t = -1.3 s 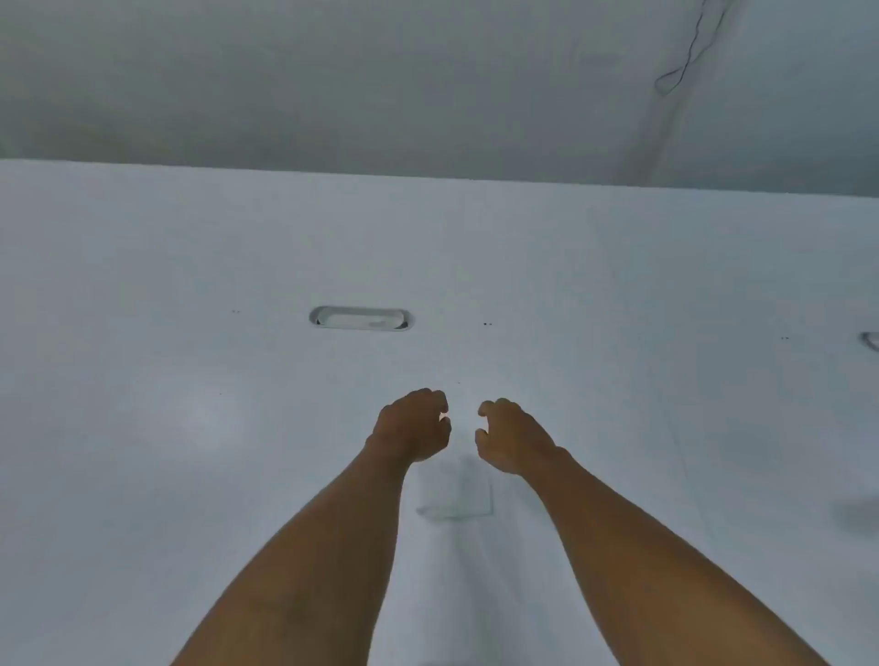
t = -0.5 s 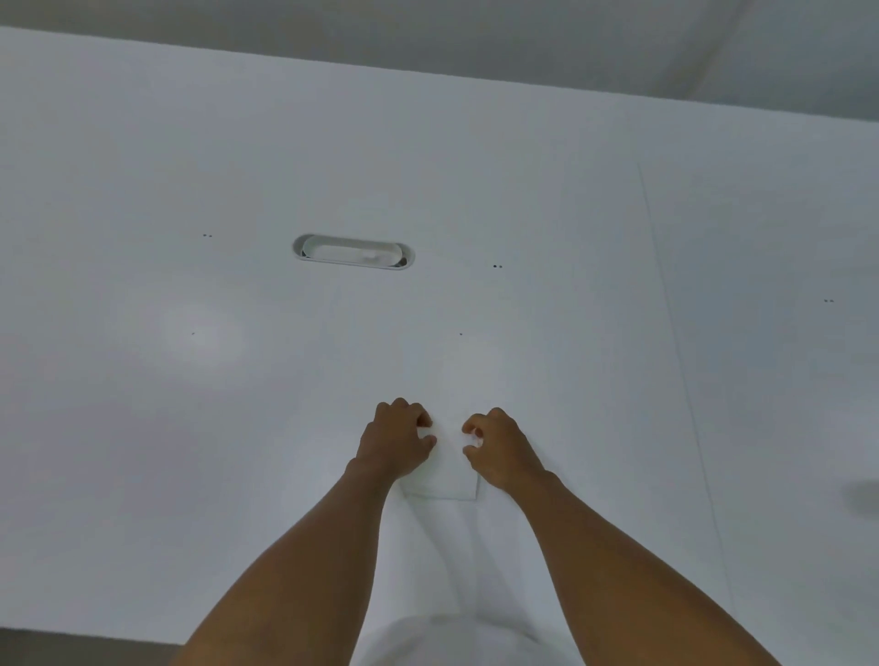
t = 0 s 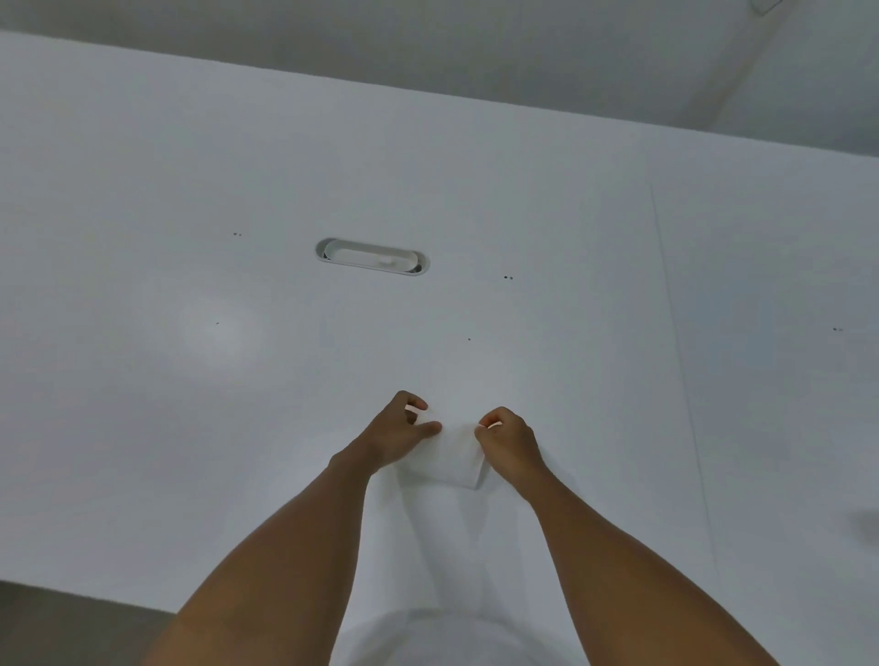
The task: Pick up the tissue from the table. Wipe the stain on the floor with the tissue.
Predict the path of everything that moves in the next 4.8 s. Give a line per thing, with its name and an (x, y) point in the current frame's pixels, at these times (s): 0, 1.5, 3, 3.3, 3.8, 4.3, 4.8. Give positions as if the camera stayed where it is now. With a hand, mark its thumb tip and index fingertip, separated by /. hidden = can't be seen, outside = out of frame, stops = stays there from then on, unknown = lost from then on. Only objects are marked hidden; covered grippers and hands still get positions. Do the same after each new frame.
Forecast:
white paper tissue: (449, 455) outside outside outside outside outside outside
left hand: (439, 422)/(427, 409) outside outside outside outside outside outside
right hand: (484, 429)/(479, 429) outside outside outside outside outside outside

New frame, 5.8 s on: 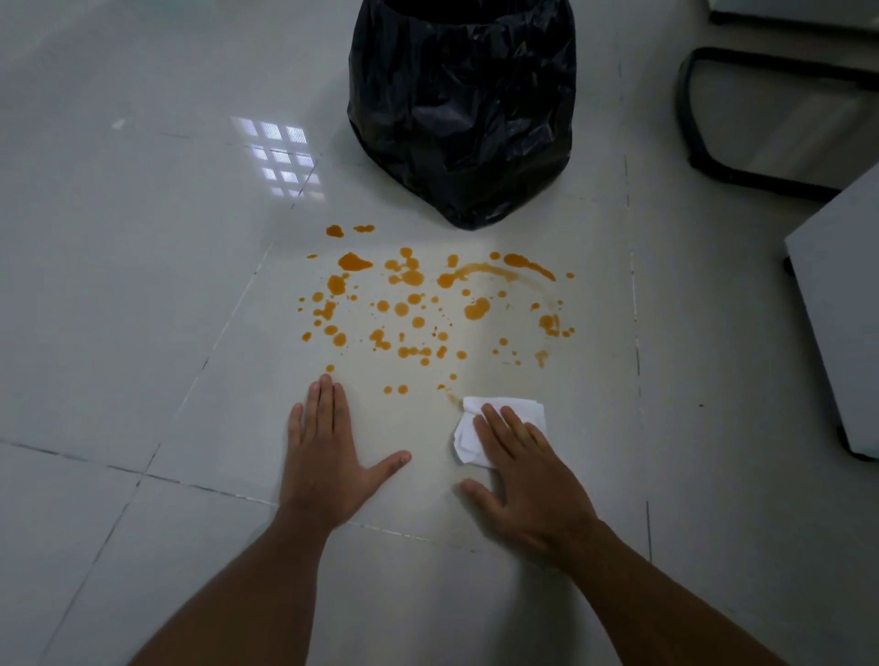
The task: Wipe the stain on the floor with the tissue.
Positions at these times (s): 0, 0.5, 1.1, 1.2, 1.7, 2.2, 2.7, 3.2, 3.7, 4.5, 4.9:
white paper tissue: (497, 431) (482, 414) (490, 412) (490, 412) (447, 401) (414, 394) (404, 389) (431, 395) (539, 387) (501, 388) (429, 387)
left hand: (406, 453)/(333, 388) (404, 449)/(334, 389) (407, 447)/(333, 387) (406, 447)/(332, 387) (406, 446)/(333, 389) (402, 443)/(326, 400) (396, 439)/(324, 398) (405, 448)/(325, 398) (406, 447)/(324, 399) (343, 431)/(267, 365) (323, 435)/(264, 369)
right hand: (466, 478)/(481, 411) (439, 461)/(466, 399) (459, 466)/(475, 396) (466, 468)/(475, 399) (427, 445)/(423, 387) (399, 425)/(390, 375) (384, 427)/(378, 374) (426, 422)/(404, 387) (524, 406)/(520, 369) (477, 412)/(477, 365) (410, 426)/(402, 367)

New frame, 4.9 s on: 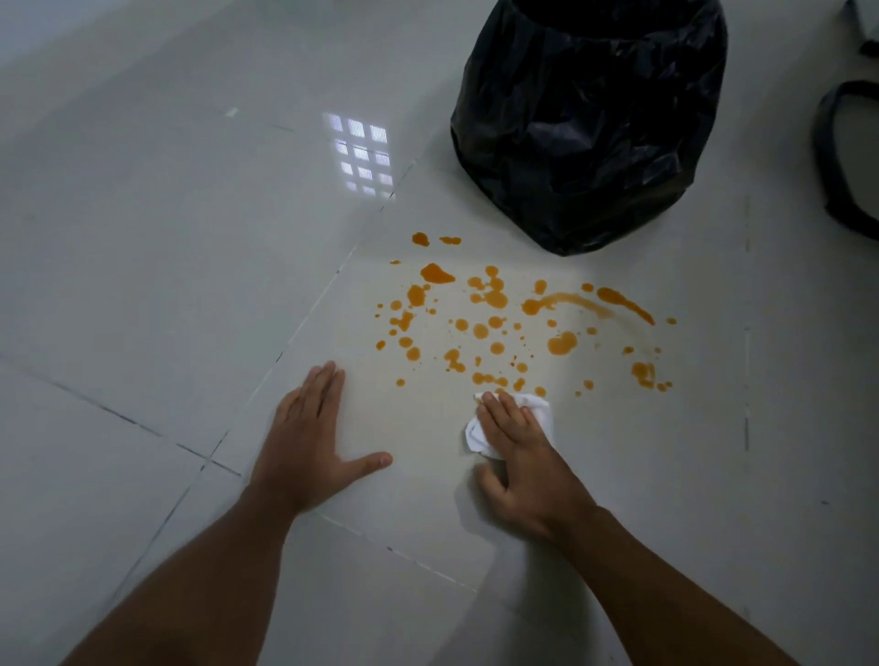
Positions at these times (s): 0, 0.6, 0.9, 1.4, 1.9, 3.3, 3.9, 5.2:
white paper tissue: (505, 424) (427, 378) (419, 374) (464, 407) (571, 411) (656, 422) (658, 398) (613, 307)
left hand: (386, 454)/(336, 373) (386, 455)/(336, 377) (387, 455)/(337, 377) (393, 446)/(339, 379) (393, 406)/(338, 339) (446, 408)/(360, 362) (434, 407)/(358, 364) (434, 404)/(357, 370)
right hand: (479, 463)/(479, 397) (404, 403)/(401, 353) (395, 395)/(388, 360) (445, 416)/(425, 392) (560, 420)/(541, 393) (601, 452)/(647, 400) (624, 402)/(694, 394) (599, 303)/(619, 284)

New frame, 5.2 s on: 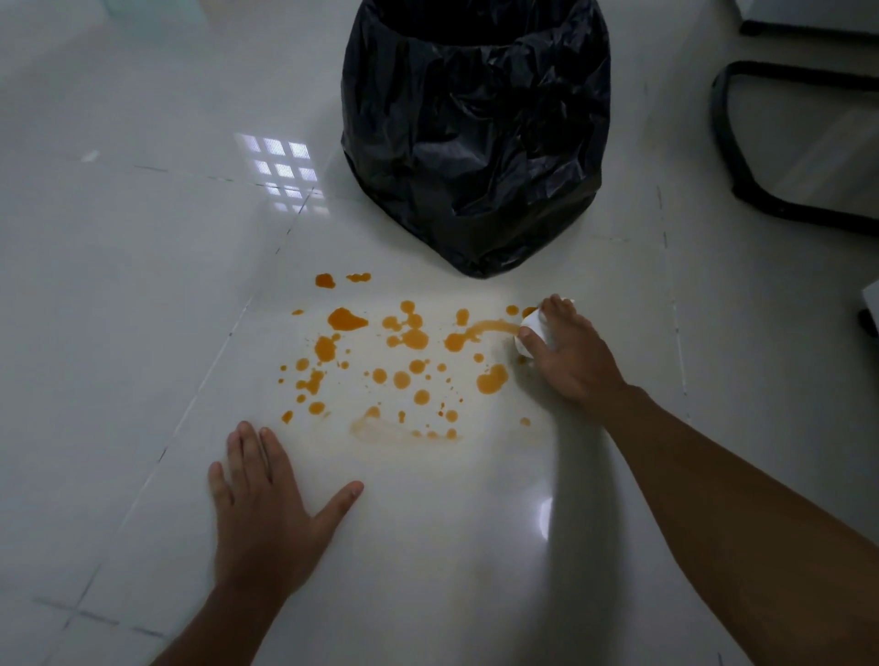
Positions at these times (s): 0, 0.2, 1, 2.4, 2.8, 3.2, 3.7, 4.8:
white paper tissue: (540, 330) (515, 325) (520, 379) (578, 421) (591, 422) (597, 406) (594, 362) (596, 404)
right hand: (523, 330)/(544, 302) (499, 326)/(512, 309) (512, 371)/(508, 351) (517, 467)/(552, 415) (532, 449)/(581, 413) (525, 424)/(587, 399) (538, 361)/(585, 336) (536, 424)/(598, 395)

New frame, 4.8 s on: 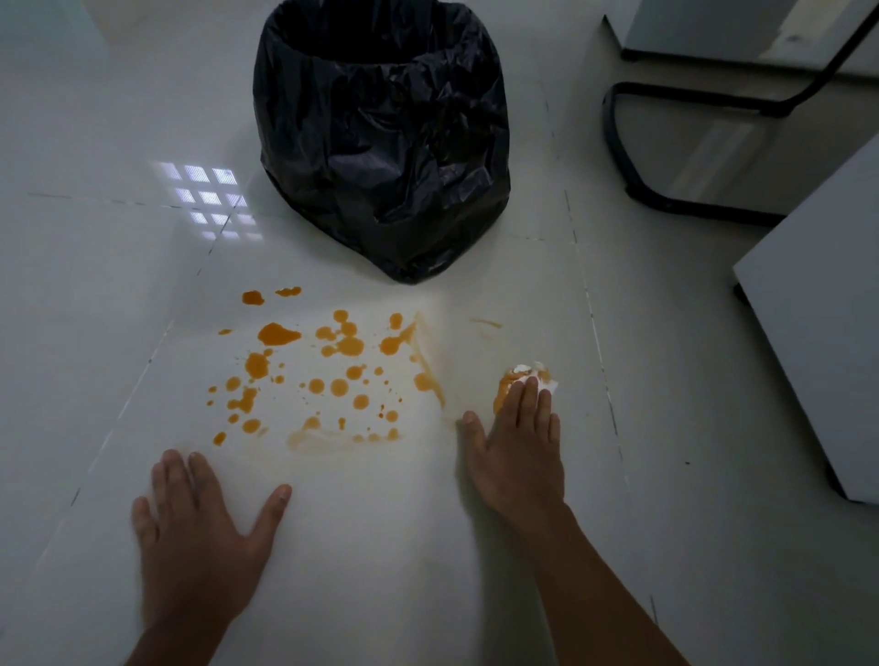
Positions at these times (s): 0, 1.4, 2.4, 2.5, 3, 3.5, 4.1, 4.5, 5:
white paper tissue: (525, 387) (456, 328) (473, 424) (496, 420) (462, 381) (453, 381) (421, 365) (417, 368) (420, 339)
left hand: (285, 493)/(194, 475) (283, 489)/(194, 474) (278, 493)/(187, 469) (278, 493)/(187, 469) (287, 498)/(187, 471) (290, 500)/(191, 477) (262, 488)/(188, 467) (234, 460)/(169, 409) (235, 469)/(170, 421)
right hand: (472, 413)/(527, 380) (439, 349)/(445, 324) (449, 464)/(471, 415) (467, 458)/(495, 411) (425, 415)/(462, 367) (419, 425)/(462, 375) (394, 383)/(434, 346) (396, 398)/(438, 358) (376, 368)/(428, 337)

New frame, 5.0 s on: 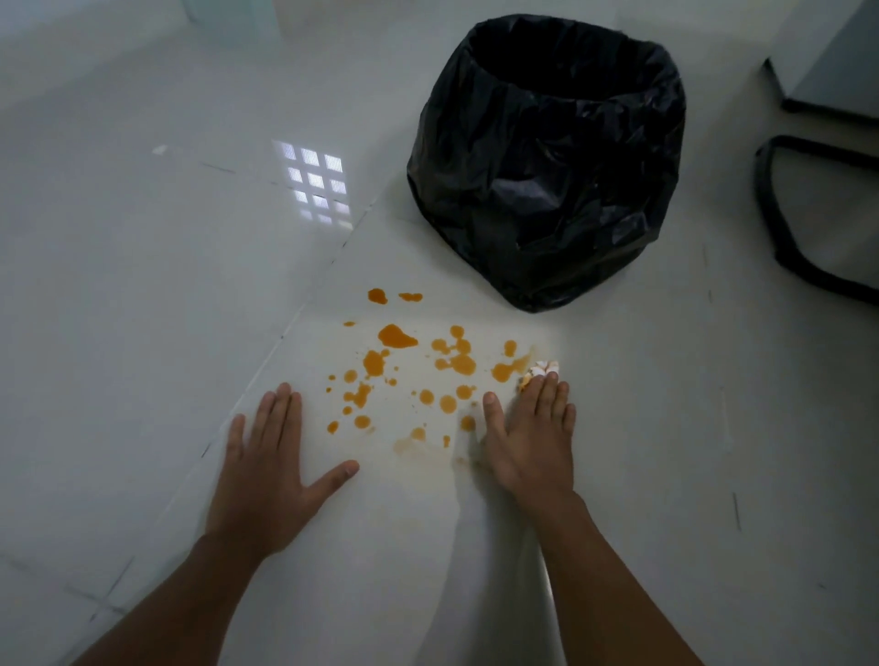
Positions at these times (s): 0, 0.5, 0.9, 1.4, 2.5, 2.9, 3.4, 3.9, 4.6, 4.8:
white paper tissue: (540, 375) (496, 354) (504, 371) (469, 426) (464, 447) (459, 466) (427, 457) (417, 456) (407, 444) (412, 444)
right hand: (493, 395)/(545, 373) (480, 356)/(498, 327) (467, 385)/(473, 353) (441, 481)/(461, 428) (423, 496)/(455, 434) (466, 481)/(453, 442) (438, 463)/(439, 462) (424, 478)/(412, 464) (382, 499)/(394, 445) (361, 503)/(397, 439)

